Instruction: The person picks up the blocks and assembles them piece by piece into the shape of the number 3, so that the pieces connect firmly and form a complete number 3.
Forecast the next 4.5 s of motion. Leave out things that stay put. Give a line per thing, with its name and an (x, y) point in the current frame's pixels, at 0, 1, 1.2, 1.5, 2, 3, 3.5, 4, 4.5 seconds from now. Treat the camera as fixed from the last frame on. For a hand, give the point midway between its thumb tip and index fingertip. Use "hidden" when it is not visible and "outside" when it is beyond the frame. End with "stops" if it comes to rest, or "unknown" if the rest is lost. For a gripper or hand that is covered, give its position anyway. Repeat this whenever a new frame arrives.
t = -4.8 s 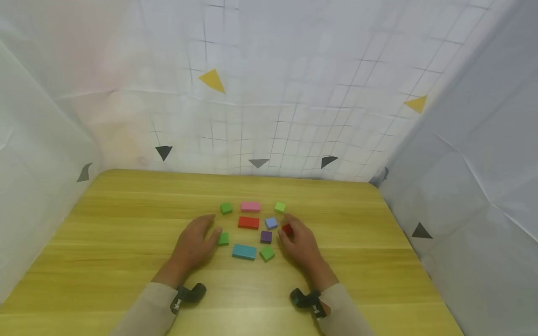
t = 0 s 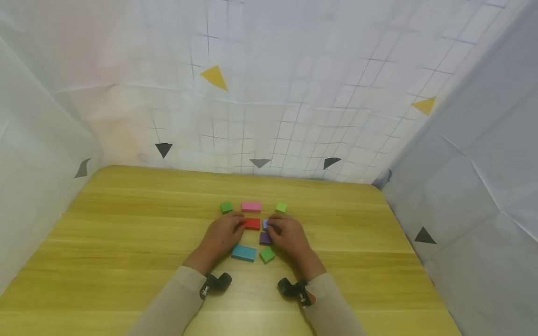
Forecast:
right hand: (272, 226) (272, 224) (277, 220) (281, 222) (287, 228) (291, 231) (290, 230) (289, 229) (288, 226)

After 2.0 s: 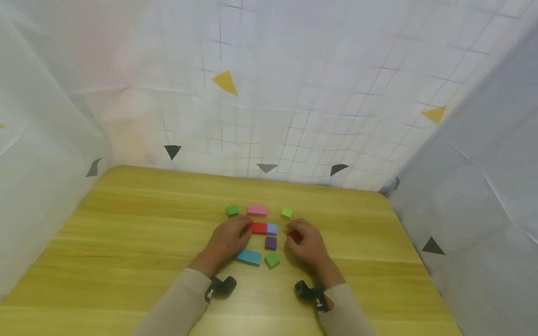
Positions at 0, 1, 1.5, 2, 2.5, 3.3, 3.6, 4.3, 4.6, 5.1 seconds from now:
small red square block: (295, 235) (293, 235) (291, 233) (289, 232) (288, 229) (285, 227) (285, 226) (281, 223) stops
right hand: (293, 233) (298, 237) (296, 235) (295, 235) (294, 231) (294, 228) (292, 227) (288, 225) stops

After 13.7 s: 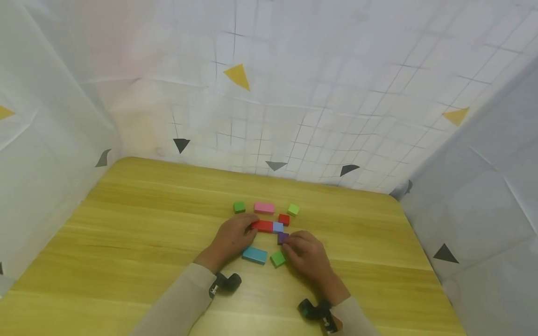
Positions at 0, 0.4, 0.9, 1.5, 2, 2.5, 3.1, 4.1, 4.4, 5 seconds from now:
right hand: (289, 245) (289, 247) (287, 256) (284, 261) (285, 262) (286, 260) stops

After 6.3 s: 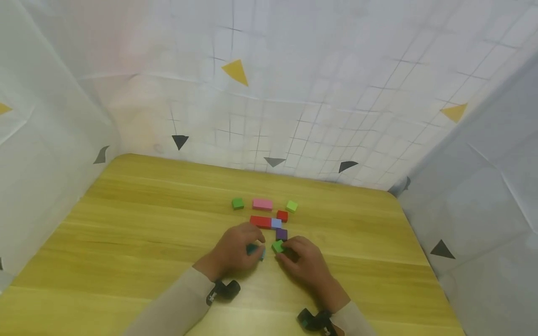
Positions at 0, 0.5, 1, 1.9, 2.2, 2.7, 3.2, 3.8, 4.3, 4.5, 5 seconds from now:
long teal block: (253, 249) (255, 251) (256, 252) (264, 252) stops
left hand: (268, 247) (268, 253) (266, 254) (273, 254) (274, 254) (274, 254) (274, 253) (252, 227) (243, 231) (242, 234) (243, 237)

